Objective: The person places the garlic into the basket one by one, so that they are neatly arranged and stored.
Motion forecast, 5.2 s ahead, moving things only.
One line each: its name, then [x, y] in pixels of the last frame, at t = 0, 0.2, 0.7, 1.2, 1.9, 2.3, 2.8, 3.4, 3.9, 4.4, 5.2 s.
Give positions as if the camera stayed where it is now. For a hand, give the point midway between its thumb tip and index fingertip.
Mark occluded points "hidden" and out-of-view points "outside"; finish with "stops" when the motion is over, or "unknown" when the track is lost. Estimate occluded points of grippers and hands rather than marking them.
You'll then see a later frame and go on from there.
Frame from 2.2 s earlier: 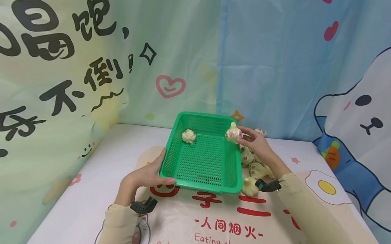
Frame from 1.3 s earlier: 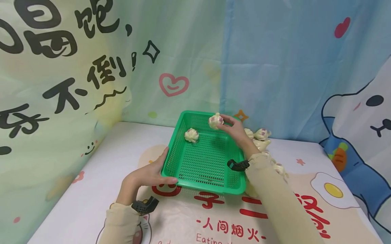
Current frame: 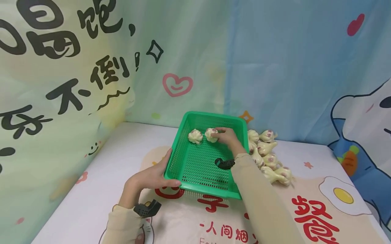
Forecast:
right hand: [218, 131] [218, 132] [217, 134] [216, 134] [216, 134] [217, 134] [217, 131] [231, 127] [261, 140] [275, 149] [291, 163]

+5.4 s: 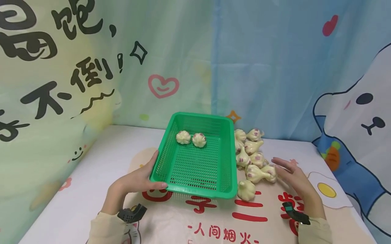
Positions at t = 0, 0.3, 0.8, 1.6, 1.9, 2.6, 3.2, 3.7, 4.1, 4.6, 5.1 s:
white garlic bulb with purple marks: [269, 174] [269, 174] [271, 175] [271, 177] [271, 178] [271, 178] [275, 176] [278, 171] [277, 168] [273, 163] [260, 160]
right hand: [276, 161] [275, 163] [277, 166] [276, 170] [275, 170] [274, 170] [280, 170] [283, 165] [283, 162] [279, 157] [267, 152]

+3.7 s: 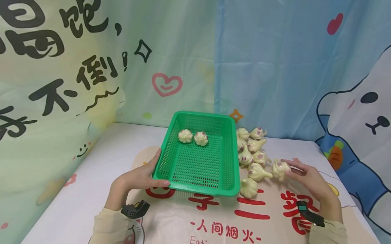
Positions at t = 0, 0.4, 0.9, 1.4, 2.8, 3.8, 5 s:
white garlic bulb with purple marks: [280, 169] [280, 166] [275, 161] [263, 158] [245, 150] [234, 153] [220, 138]
right hand: [286, 164] [285, 161] [282, 156] [270, 151] [252, 147] [242, 149] [227, 135]

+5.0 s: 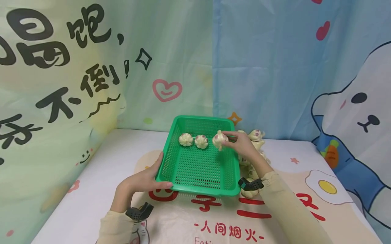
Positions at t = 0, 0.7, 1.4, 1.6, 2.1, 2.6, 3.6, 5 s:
right hand: [226, 137] [221, 135] [220, 134] [220, 134] [219, 135] [218, 135] [217, 136] [220, 130]

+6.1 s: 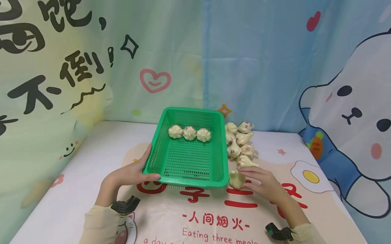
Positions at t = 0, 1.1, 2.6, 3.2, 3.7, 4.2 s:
white garlic bulb with purple marks: [237, 179] [234, 175] [240, 158] [225, 140] [209, 122] [200, 114]
right hand: [243, 178] [236, 178] [243, 160] [230, 140] [215, 122] [206, 114]

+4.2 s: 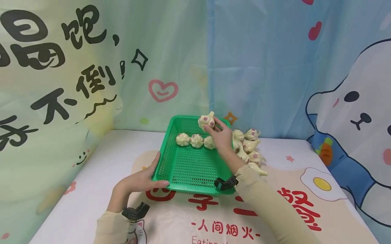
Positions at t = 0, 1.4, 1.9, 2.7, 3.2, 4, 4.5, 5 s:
white garlic bulb with purple marks: [206, 121] [187, 141] [183, 147] [180, 151] stops
right hand: [213, 121] [194, 140] [190, 144] [187, 148] [186, 150] [187, 152] [195, 141] [243, 143]

